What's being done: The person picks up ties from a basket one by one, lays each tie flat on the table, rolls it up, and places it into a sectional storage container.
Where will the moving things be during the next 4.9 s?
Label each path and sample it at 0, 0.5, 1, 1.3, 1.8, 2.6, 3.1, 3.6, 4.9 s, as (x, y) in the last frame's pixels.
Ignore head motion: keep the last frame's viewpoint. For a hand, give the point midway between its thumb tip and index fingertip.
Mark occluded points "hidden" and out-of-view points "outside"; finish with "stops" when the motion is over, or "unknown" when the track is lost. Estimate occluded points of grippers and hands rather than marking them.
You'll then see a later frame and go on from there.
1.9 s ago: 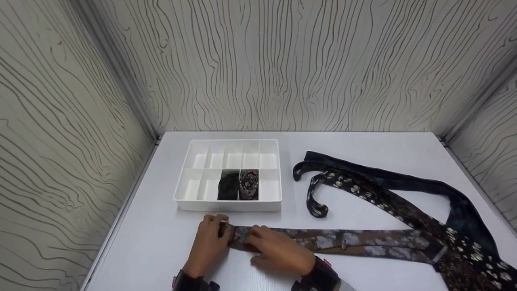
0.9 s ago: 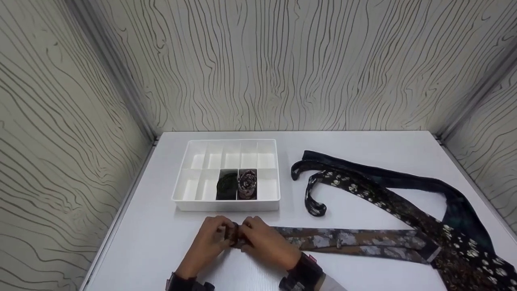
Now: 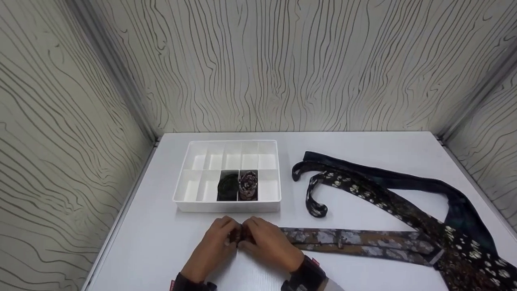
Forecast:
brown tie with grey-blue flowers: (338, 241) (339, 242) (341, 243) (342, 244) (338, 245) (335, 245) (328, 244) (325, 243) (325, 240)
left hand: (244, 243) (251, 247) (256, 249) (261, 251) (266, 254) (269, 256) (273, 256) (274, 255) (278, 251)
right hand: (247, 242) (254, 244) (260, 247) (262, 251) (265, 252) (271, 256) (273, 257) (274, 257) (279, 254)

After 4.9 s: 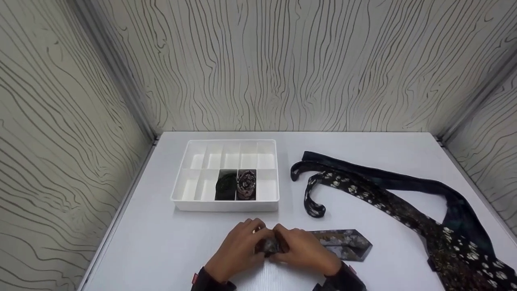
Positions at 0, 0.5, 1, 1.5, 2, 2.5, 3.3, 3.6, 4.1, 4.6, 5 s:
brown tie with grey-blue flowers: (323, 240) (321, 238) (273, 247) (274, 248) (275, 251) (276, 251) (280, 248) stops
left hand: (275, 251) (278, 256) (276, 257) (278, 255) (283, 259) (283, 258) (284, 256) stops
right hand: (277, 253) (280, 259) (279, 260) (280, 257) (282, 260) (285, 259) (290, 259) (287, 259) (289, 257) (288, 259) (288, 254)

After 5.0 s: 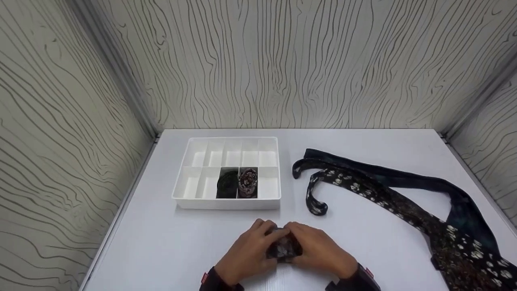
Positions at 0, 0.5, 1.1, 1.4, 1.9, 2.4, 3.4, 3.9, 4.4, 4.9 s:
brown tie with grey-blue flowers: (284, 246) (285, 246) (286, 246) (285, 245) (275, 231) (272, 220) (265, 169) (269, 174) (270, 178) (270, 183)
left hand: (289, 252) (291, 257) (293, 245) (288, 241) (283, 233) (281, 227) (272, 179) (276, 184) (275, 188) (272, 191)
right hand: (290, 252) (290, 256) (295, 256) (294, 253) (288, 236) (285, 225) (285, 197) (286, 196) (285, 197) (315, 204)

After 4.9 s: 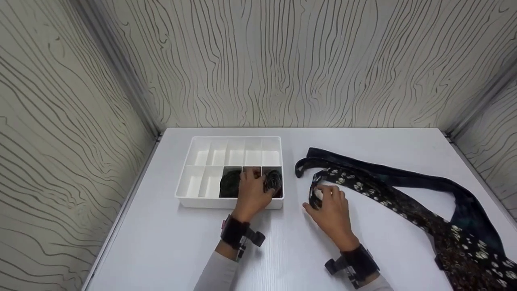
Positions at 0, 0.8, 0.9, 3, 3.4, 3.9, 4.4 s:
black tie with white flowers: (382, 199) (380, 206) (379, 206) (317, 217) (310, 215) (311, 208) (317, 230)
dark brown patterned tie: (407, 203) (407, 203) (407, 203) (401, 183) (421, 182) stops
navy and green tie: (416, 180) (416, 180) (416, 180) (411, 157) stops
left hand: (275, 190) (299, 223) (296, 224) (220, 218) (212, 215) (193, 211) (197, 224)
right hand: (318, 203) (306, 230) (308, 228) (401, 194) (402, 221) (417, 212) (427, 230)

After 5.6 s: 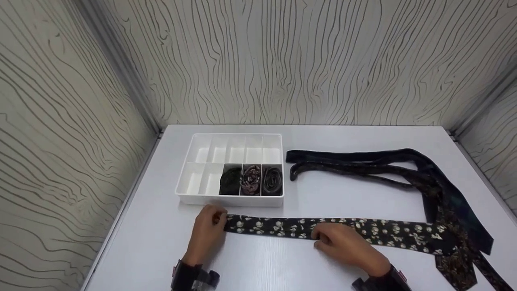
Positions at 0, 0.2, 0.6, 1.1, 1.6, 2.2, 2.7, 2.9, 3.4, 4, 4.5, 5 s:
black tie with white flowers: (331, 226) (339, 226) (342, 229) (346, 230) (347, 230) (350, 230) (352, 231) (354, 232) (354, 233) (351, 235) (348, 235) (345, 237)
left hand: (231, 221) (229, 220) (241, 223) (244, 233) (249, 232) (262, 236) (266, 239) (269, 240) (279, 243) (282, 244) (282, 244) (289, 248)
right hand: (319, 247) (307, 247) (268, 243) (251, 236) (252, 237) (261, 236) (271, 238) (272, 240) (279, 241) (283, 243) (284, 243) (287, 246)

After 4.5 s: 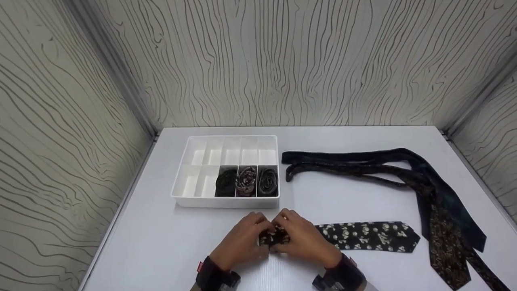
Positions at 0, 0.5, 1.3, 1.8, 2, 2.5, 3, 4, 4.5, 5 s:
black tie with white flowers: (343, 235) (341, 237) (340, 238) (340, 239) (339, 238) (338, 238) (332, 231) stops
left hand: (278, 245) (285, 249) (284, 250) (292, 250) (291, 250) (294, 253) (292, 251) (295, 247) stops
right hand: (280, 244) (283, 247) (288, 248) (291, 248) (291, 248) (293, 252) (290, 246) (293, 246) (294, 245) (299, 242)

